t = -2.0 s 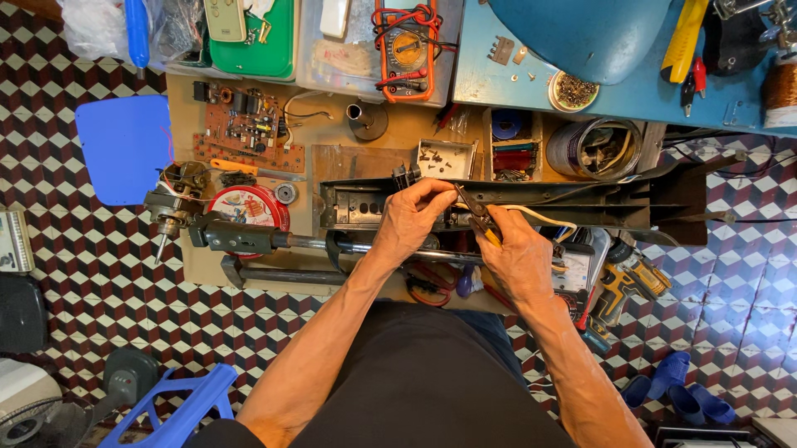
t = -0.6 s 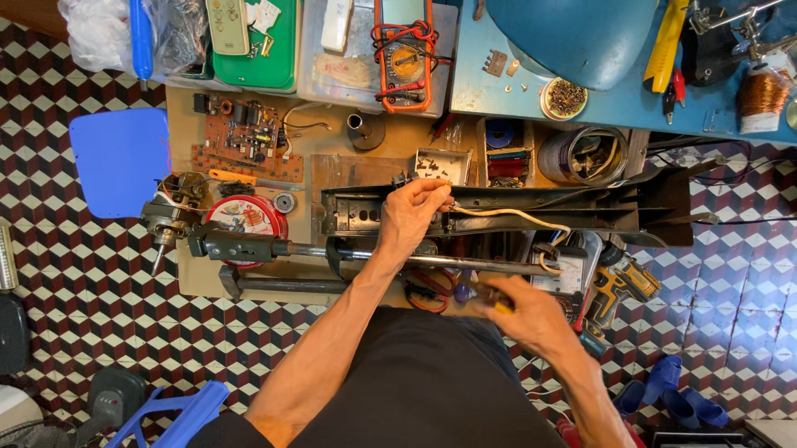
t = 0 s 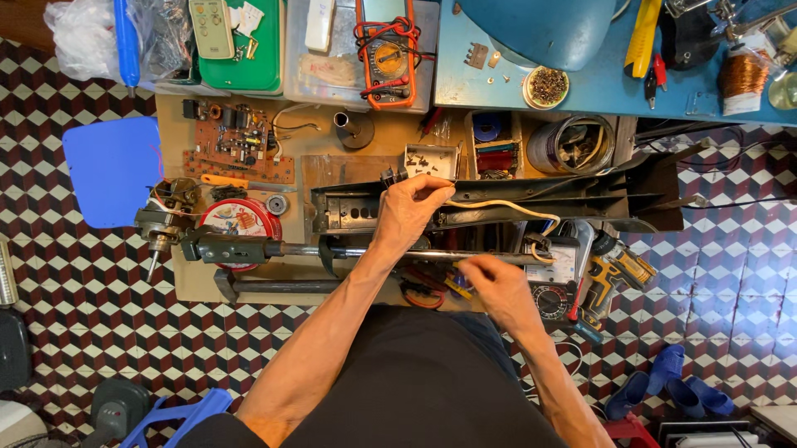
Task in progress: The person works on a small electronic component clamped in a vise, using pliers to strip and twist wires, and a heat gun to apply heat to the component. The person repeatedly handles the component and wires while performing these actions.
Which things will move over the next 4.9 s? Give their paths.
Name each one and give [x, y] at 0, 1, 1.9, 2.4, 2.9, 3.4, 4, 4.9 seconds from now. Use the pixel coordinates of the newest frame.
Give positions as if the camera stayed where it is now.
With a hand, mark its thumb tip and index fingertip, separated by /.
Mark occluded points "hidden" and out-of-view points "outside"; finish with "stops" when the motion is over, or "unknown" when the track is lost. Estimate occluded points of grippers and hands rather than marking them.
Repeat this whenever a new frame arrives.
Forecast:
thin electrical wire: [452, 193] [471, 191] [475, 194] [472, 193] [474, 198] [466, 186] [462, 180] [439, 207]
left hand: [450, 191]/[448, 185] [463, 195]/[462, 188] [467, 198]/[467, 194] [465, 195]/[467, 191] [468, 200]/[466, 196] [459, 185]/[457, 179] [459, 175]/[457, 170] [434, 207]/[431, 198]
right hand: [467, 269]/[469, 257] [473, 183]/[472, 198] [485, 193]/[480, 198] [478, 199]/[480, 190] [481, 193]/[478, 200] [618, 211]/[606, 202] [774, 225]/[744, 221] [655, 247]/[635, 236]

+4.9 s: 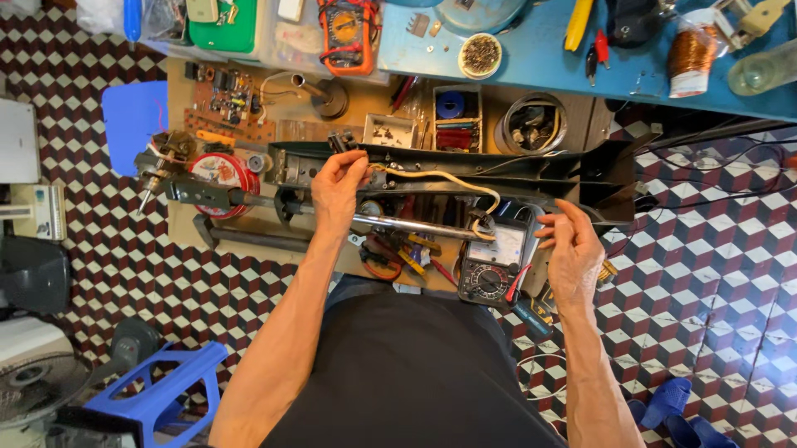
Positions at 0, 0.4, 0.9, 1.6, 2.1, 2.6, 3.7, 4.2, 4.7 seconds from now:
yellow-handled pliers: [406, 251] [406, 251] [406, 251] [436, 250] hidden hidden hidden hidden hidden
yellow utility knife: [579, 21] [579, 21] [579, 21] [579, 21] [579, 21] outside [410, 186] [388, 206] [393, 207]
right hand: [564, 214]/[553, 206] [439, 254]/[438, 246] [426, 273]/[432, 266] [434, 270]/[459, 265] [478, 225]/[495, 220] [586, 12]/[621, 5] [404, 155]/[405, 144] [380, 162]/[384, 146] [387, 160]/[383, 147]

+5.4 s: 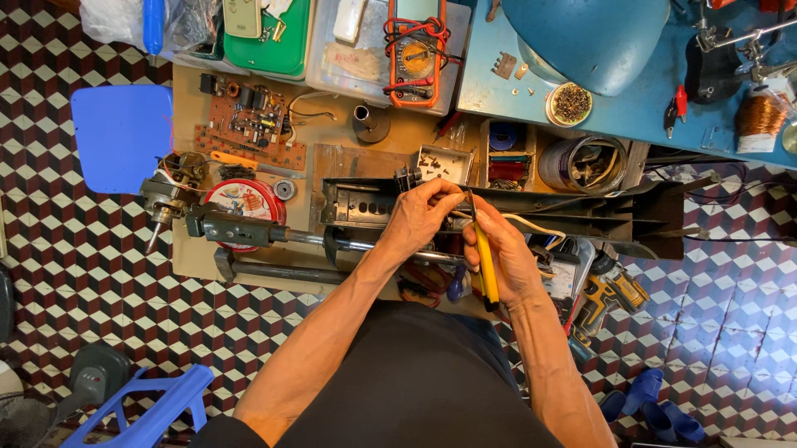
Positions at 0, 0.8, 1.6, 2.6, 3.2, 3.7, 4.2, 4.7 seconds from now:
right hand: [484, 215]/[468, 195] [485, 213]/[467, 197] [497, 210]/[484, 187] [483, 217]/[472, 194] [492, 216]/[476, 192] [494, 212]/[476, 190] [492, 213]/[473, 192] [488, 214]/[471, 195]

